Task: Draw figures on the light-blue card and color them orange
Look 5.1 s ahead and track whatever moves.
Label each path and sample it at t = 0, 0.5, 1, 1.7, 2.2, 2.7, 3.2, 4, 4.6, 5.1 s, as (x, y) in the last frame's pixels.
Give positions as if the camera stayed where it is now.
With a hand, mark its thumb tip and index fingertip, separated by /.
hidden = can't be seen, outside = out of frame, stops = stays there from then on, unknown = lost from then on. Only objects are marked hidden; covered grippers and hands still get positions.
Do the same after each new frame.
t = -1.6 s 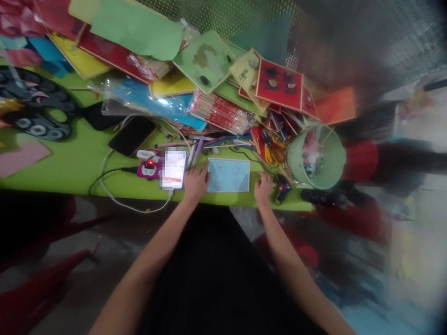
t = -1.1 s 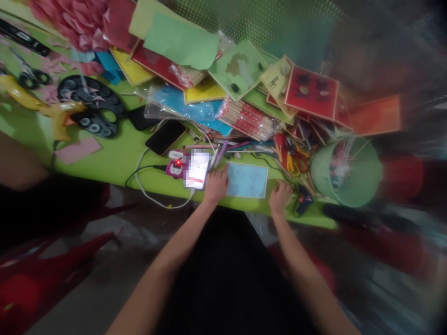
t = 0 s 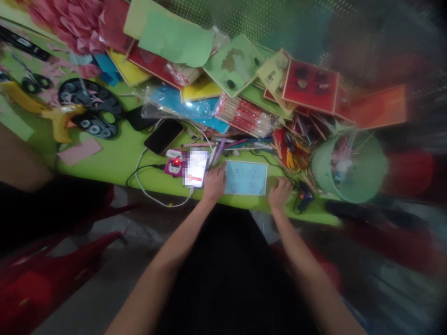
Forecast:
pink-purple pen: (237, 144) (237, 144) (240, 145) (243, 146) (243, 167) (254, 192) (261, 197) (294, 182) (269, 179) (254, 173)
left hand: (224, 173)/(225, 163) (230, 153)/(234, 149) (235, 142)/(238, 144) (241, 150)/(244, 149) (243, 173)/(248, 171) (246, 197)/(248, 197) (251, 202)/(246, 207) (221, 175)/(221, 167) (222, 184)/(223, 174) (222, 184)/(225, 175)
right hand: (275, 186)/(276, 179) (275, 186)/(276, 179) (275, 186)/(276, 178) (276, 186)/(277, 178) (276, 186)/(276, 178) (265, 193)/(263, 186) (270, 185)/(262, 194) (306, 175)/(294, 180) (278, 176)/(277, 180) (252, 171)/(251, 169)

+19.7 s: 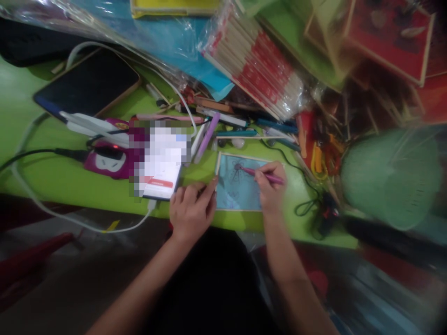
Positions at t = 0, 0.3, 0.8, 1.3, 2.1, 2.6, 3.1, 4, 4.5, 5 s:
pink-purple pen: (263, 176) (264, 176) (262, 176) (264, 175) (265, 176) (261, 176) (261, 176) (259, 174) (283, 180) (297, 195)
right hand: (257, 171)/(259, 175) (257, 171)/(259, 175) (255, 172)/(257, 175) (257, 169)/(259, 173) (258, 172)/(260, 175) (255, 172)/(257, 175) (254, 172)/(256, 175) (253, 170)/(254, 173) (275, 172)/(274, 167) (293, 190)/(295, 180)

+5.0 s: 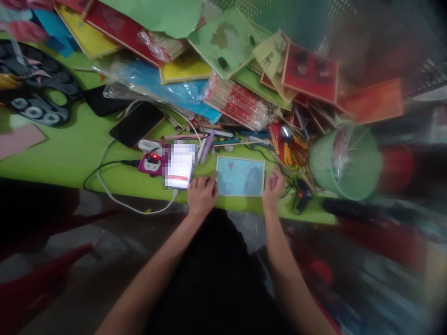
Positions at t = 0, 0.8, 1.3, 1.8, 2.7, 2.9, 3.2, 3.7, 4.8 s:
pink-purple pen: (274, 181) (266, 177) (268, 179) (276, 179) (245, 174) stops
right hand: (270, 177)/(272, 170) (264, 174)/(266, 167) (265, 174)/(266, 167) (272, 179)/(275, 167) (238, 172)/(241, 172) stops

